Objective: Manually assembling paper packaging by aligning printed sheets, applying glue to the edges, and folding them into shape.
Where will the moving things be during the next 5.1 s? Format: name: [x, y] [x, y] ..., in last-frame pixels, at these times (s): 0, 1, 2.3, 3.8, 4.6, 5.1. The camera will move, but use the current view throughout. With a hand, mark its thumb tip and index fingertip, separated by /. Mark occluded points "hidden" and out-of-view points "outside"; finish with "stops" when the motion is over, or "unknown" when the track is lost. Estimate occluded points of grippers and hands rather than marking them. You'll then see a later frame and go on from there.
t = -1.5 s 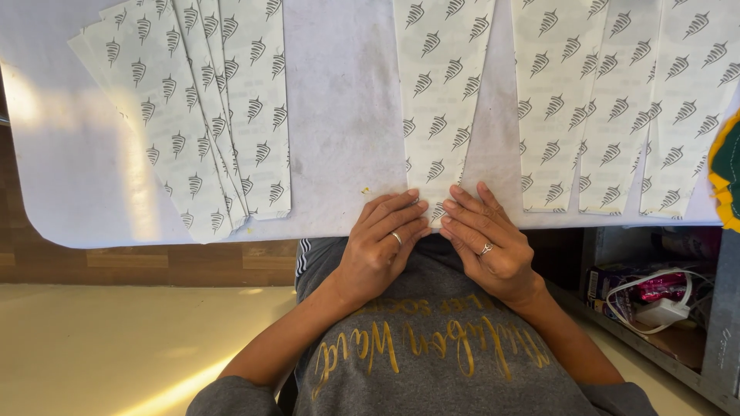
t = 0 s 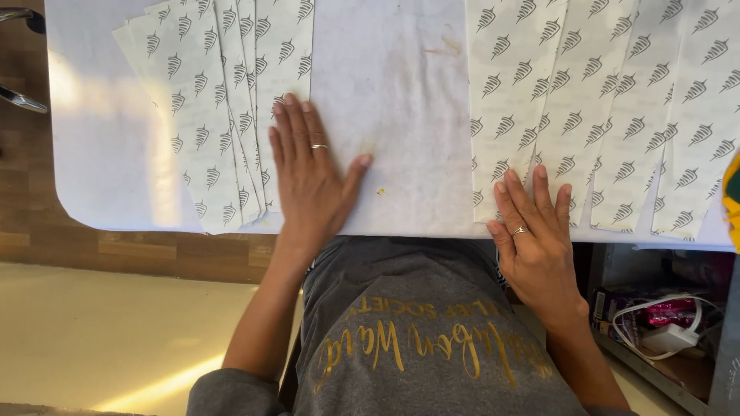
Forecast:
white leaf-printed paper sleeve: [283, 92] [431, 102] [441, 111] [456, 109] stops
white leaf-printed paper sleeve: [197, 116] [197, 116] [197, 116] [380, 106] [386, 111] [385, 114]
left hand: [372, 156]/[305, 104] [421, 227]/[425, 192] [422, 217]/[435, 201] [448, 184]/[415, 124] [331, 194]/[329, 156] [382, 239]/[380, 216]
right hand: [489, 221]/[496, 187] [462, 228]/[470, 194] [458, 220]/[451, 215] [426, 230]/[426, 188] [387, 237]/[380, 202] [388, 236]/[389, 212]

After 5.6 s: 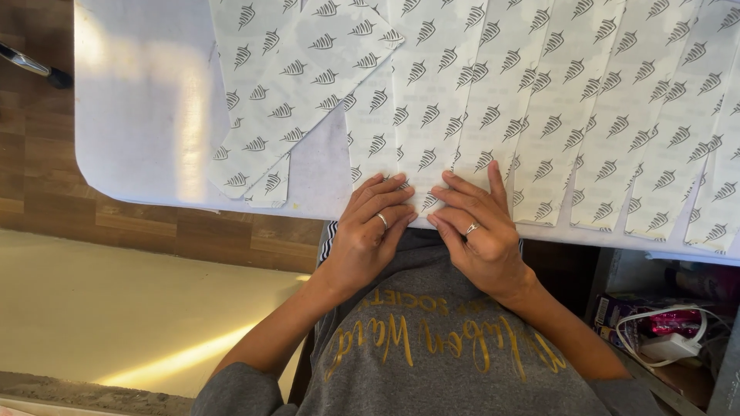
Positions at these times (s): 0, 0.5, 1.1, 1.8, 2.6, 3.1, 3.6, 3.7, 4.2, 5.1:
white leaf-printed paper sleeve: [373, 104] [367, 107] [363, 110] [360, 111] [363, 108] [358, 104] stops
white leaf-printed paper sleeve: [302, 92] [302, 92] [302, 92] [302, 92] [302, 92] [302, 92] [343, 92] [356, 93] [289, 81] [307, 87]
white leaf-printed paper sleeve: [250, 65] [250, 65] [250, 65] [250, 65] [250, 65] [250, 65] [260, 79] [266, 82] [236, 77] [245, 80]
left hand: [415, 213]/[415, 207] [385, 215]/[376, 180] [362, 220]/[363, 200] [358, 202]/[356, 200] [379, 204]/[383, 175] [349, 188]/[341, 154] [329, 163]/[304, 125] [329, 162]/[315, 125] [292, 136]/[257, 88] [250, 118]/[237, 68]
right hand: [428, 213]/[434, 213] [424, 210]/[413, 202] [365, 222]/[369, 208] [367, 206]/[373, 206] [406, 215]/[407, 175] [397, 215]/[399, 173] [361, 222]/[357, 179] [362, 222]/[357, 179] [365, 221]/[357, 178] [334, 226]/[326, 185]

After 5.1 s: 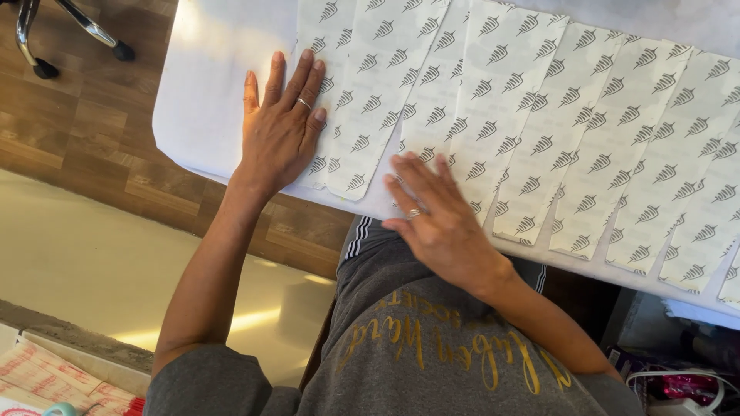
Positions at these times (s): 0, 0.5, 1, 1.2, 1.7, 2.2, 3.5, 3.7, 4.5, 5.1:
left hand: [322, 110]/[319, 64] [352, 196]/[354, 165] [354, 206]/[348, 193] [354, 205]/[350, 192] [350, 208]/[353, 194] [352, 204]/[351, 193] [339, 189]/[356, 181] [318, 190]/[319, 173] [296, 188]/[295, 178] [300, 175]/[296, 166]
right hand: [381, 222]/[384, 181] [357, 219]/[358, 186] [356, 207]/[366, 192] [357, 207]/[367, 193] [354, 209]/[360, 191] [359, 201]/[365, 196] [378, 206]/[368, 206] [368, 198]/[361, 197] [306, 189]/[311, 184] [307, 191]/[302, 179]

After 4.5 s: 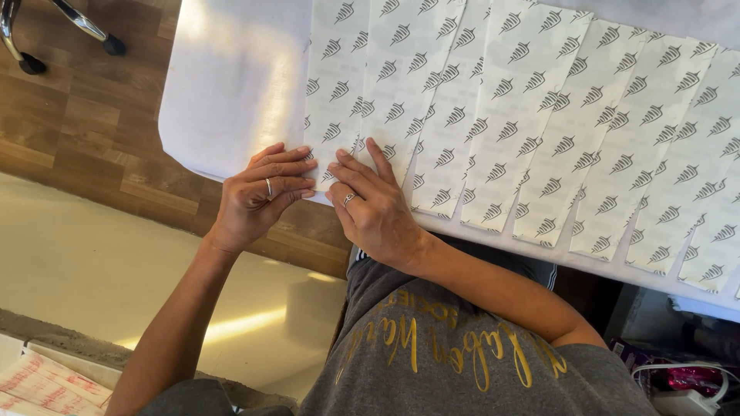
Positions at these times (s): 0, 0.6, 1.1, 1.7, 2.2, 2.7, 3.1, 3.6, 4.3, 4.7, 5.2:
left hand: [315, 192]/[314, 183] [319, 179]/[315, 170] [302, 167]/[319, 166] [680, 227]/[706, 211] outside outside [717, 304]/outside [728, 312]/outside [724, 269]/outside [731, 267]/outside [719, 256]/[727, 258]
right hand: [325, 193]/[330, 188] [328, 196]/[322, 183] [418, 186]/[396, 168] outside outside outside outside outside outside outside outside

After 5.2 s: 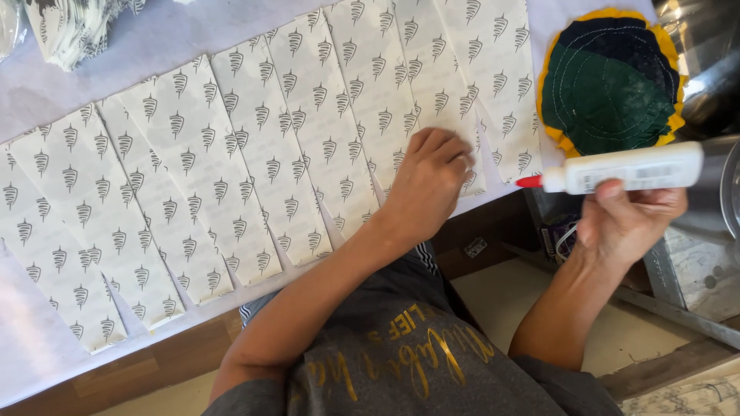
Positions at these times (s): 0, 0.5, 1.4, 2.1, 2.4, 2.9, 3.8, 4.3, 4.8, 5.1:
white glue bottle with red tip: [620, 171] [522, 186] [566, 175] [493, 190] [473, 196] [469, 198] [429, 211] [440, 206] [408, 219] [447, 208]
left hand: [465, 167]/[470, 166] [465, 215]/[460, 175] [437, 179]/[461, 174] [411, 227]/[401, 198] [415, 227]/[401, 197] [393, 199]/[400, 195] [358, 246]/[346, 222] [361, 243]/[346, 220] [344, 228]/[346, 220] [336, 227]/[345, 220]
right hand: [607, 185]/[642, 156] [507, 201]/[542, 178] [553, 186]/[582, 167] [477, 210]/[505, 183] [456, 217]/[482, 186] [454, 217]/[478, 188] [413, 237]/[431, 203] [425, 230]/[447, 195] [392, 240]/[412, 208] [435, 225]/[461, 193]

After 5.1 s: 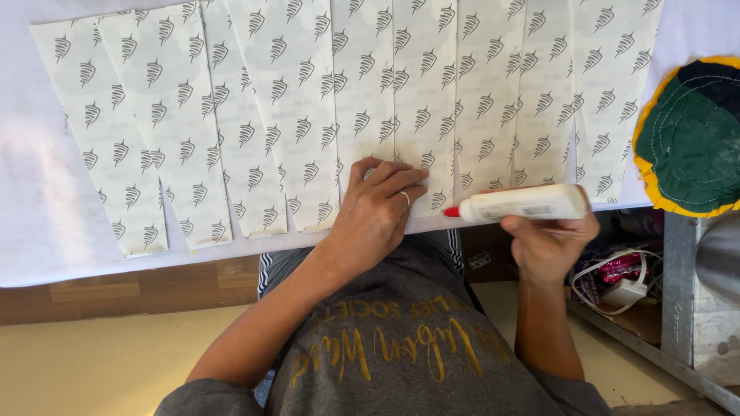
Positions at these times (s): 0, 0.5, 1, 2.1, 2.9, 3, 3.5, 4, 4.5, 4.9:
white glue bottle with red tip: [520, 206] [471, 202] [416, 209] [448, 194] [391, 206] [404, 202] [359, 215] [359, 208] [291, 215] [329, 208]
left hand: [414, 193]/[425, 189] [373, 218]/[371, 204] [372, 234]/[368, 202] [315, 209]/[320, 206] [314, 239]/[304, 215] [312, 231]/[306, 214] [298, 219]/[306, 216] [253, 226]/[255, 223] [259, 252]/[245, 223] [254, 232]/[251, 221]
right hand: [503, 220]/[537, 195] [452, 223]/[476, 189] [393, 229]/[416, 195] [447, 217]/[462, 187] [385, 221]/[402, 194] [395, 217]/[413, 192] [348, 228]/[366, 202] [351, 225]/[370, 196] [289, 232]/[301, 203] [326, 225]/[341, 199]

